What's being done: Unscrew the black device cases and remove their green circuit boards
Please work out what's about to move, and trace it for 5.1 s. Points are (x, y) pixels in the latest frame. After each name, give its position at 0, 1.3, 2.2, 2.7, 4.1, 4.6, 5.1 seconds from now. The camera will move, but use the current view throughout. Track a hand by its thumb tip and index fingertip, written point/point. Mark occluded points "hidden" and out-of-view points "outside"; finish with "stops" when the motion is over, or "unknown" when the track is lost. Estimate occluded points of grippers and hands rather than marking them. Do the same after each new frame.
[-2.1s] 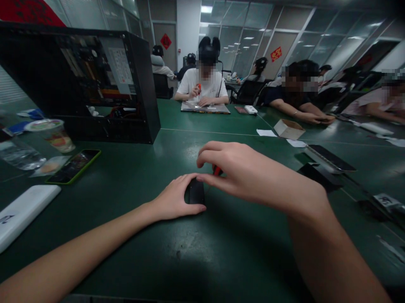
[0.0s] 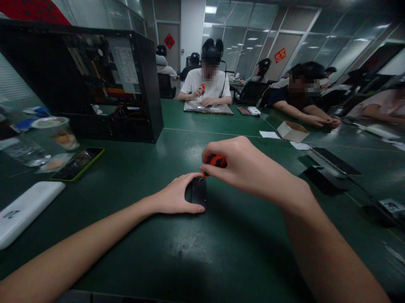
orange and black screwdriver: (212, 165) (210, 165) (206, 170) (204, 167) (204, 172) stops
right hand: (205, 167)/(204, 168) (199, 167)/(199, 169) (205, 175)/(192, 172) (189, 174)/(198, 164) (197, 177)/(189, 174) (200, 173)/(193, 172) (205, 167)/(200, 169)

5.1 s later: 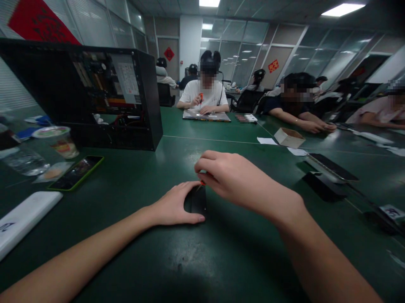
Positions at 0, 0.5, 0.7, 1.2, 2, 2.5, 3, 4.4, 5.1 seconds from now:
orange and black screwdriver: (202, 181) (233, 205) (235, 215) (222, 214) (222, 216) (213, 237) (212, 239) (218, 237) (223, 241)
black case with green circuit board: (196, 203) (196, 215) (193, 213) (193, 215) (194, 211) (192, 203) (193, 200) (202, 203) (201, 203)
flat black case lid: (196, 199) (196, 211) (193, 209) (193, 211) (194, 208) (191, 200) (192, 197) (201, 199) (201, 199)
left hand: (203, 222)/(203, 186) (198, 239)/(206, 207) (200, 233)/(201, 207) (202, 236)/(199, 207) (205, 231)/(198, 206) (200, 208)/(196, 199) (195, 213)/(196, 193) (205, 210)/(206, 195) (205, 208)/(206, 196)
right hand: (203, 177)/(199, 179) (238, 209)/(234, 218) (239, 220)/(239, 233) (225, 217)/(230, 226) (228, 220)/(223, 223) (217, 246)/(211, 226) (215, 246)/(209, 229) (219, 242)/(213, 228) (223, 245)/(218, 232)

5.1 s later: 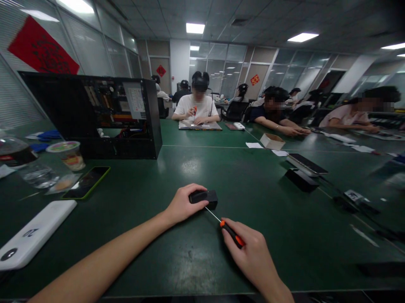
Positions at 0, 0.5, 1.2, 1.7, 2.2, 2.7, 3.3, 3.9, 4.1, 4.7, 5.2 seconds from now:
orange and black screwdriver: (225, 226) (225, 226) (221, 224) (218, 223) (227, 220) (226, 217) (228, 223) stops
black case with green circuit board: (204, 200) (204, 200) (205, 200) (205, 201) (200, 202) (200, 202) (195, 210) (298, 193) (329, 207) (325, 208) (306, 201)
flat black case lid: (204, 195) (203, 195) (204, 195) (205, 195) (191, 183) (196, 190) (196, 191) (197, 189) (199, 190) (204, 194) (205, 199)
left hand: (207, 203)/(208, 193) (207, 202)/(209, 193) (207, 202)/(209, 193) (209, 202)/(209, 193) (189, 174)/(189, 182) (192, 188)/(194, 188) (193, 187)/(194, 189) (194, 187)/(197, 186) (194, 188)/(198, 187) (198, 191)/(202, 189) (202, 197)/(206, 194)
right hand: (225, 231)/(220, 222) (226, 229)/(220, 223) (223, 231)/(216, 221) (219, 229)/(214, 223) (227, 224)/(225, 218) (227, 223)/(227, 213) (196, 222)/(193, 204) (295, 199)/(302, 190) (321, 209)/(336, 206) (322, 211)/(334, 204) (261, 196)/(258, 186)

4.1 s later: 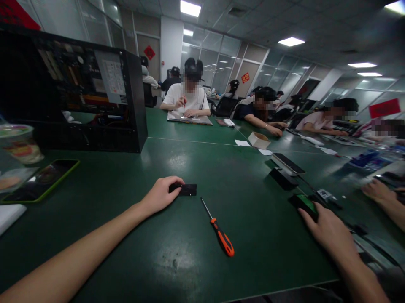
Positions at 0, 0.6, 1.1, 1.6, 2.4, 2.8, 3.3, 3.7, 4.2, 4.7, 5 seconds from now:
flat black case lid: (186, 190) (191, 197) (192, 203) (197, 198) (267, 198) (299, 200) (295, 200) (296, 201) (299, 198) (310, 201) (310, 201)
black device case: (283, 178) (283, 178) (283, 178) (283, 178) (283, 178) (283, 178) (283, 178) (283, 178) (283, 178) (272, 172) (233, 170)
left hand: (181, 188)/(185, 186) (185, 191)/(190, 189) (189, 198)/(193, 195) (192, 194)/(192, 189) (194, 198)/(195, 200) (194, 200)/(196, 202) (195, 202)/(196, 204) (195, 203)/(196, 205) (195, 212)/(198, 214) stops
right hand: (297, 207)/(308, 203) (298, 208)/(307, 201) (249, 197)/(246, 186) (202, 194)/(200, 198) (262, 199)/(257, 191) (302, 200)/(299, 195) (297, 202)/(298, 196) (291, 203)/(297, 195) (296, 202)/(305, 197) (268, 174)/(275, 173) (234, 179)/(234, 167)

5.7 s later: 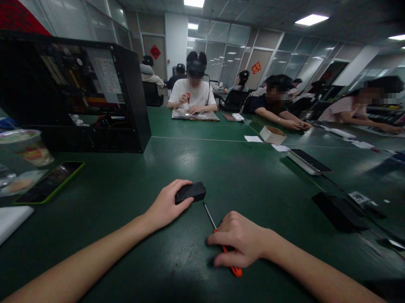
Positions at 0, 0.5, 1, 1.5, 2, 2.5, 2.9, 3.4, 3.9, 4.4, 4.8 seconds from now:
orange and black screwdriver: (220, 238) (227, 235) (222, 203) (247, 186) (254, 186) (257, 187) (257, 188) (250, 202) (247, 196) (252, 229) (250, 194)
black device case: (191, 193) (191, 195) (192, 197) (194, 201) stops
left hand: (192, 199)/(194, 185) (192, 198)/(194, 187) (192, 202)/(195, 190) (194, 206)/(198, 193) stops
right hand: (216, 267)/(213, 248) (226, 233)/(223, 239) (225, 208)/(219, 204) (245, 190)/(246, 177) (250, 185)/(255, 170) (252, 183)/(259, 170) (255, 180)/(262, 176) (267, 185)/(272, 206) (264, 170)/(273, 187) (255, 262)/(264, 242) (256, 166)/(266, 181)

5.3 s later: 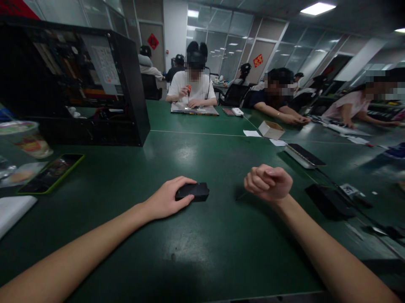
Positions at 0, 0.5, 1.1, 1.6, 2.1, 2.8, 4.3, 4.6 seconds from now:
orange and black screwdriver: (246, 193) (208, 171) (203, 174) (208, 165) stops
right hand: (267, 170)/(274, 181) (221, 129)/(235, 151) (201, 142)/(216, 155) (203, 150)/(209, 158) (206, 162)/(199, 165) (211, 163)/(200, 162) stops

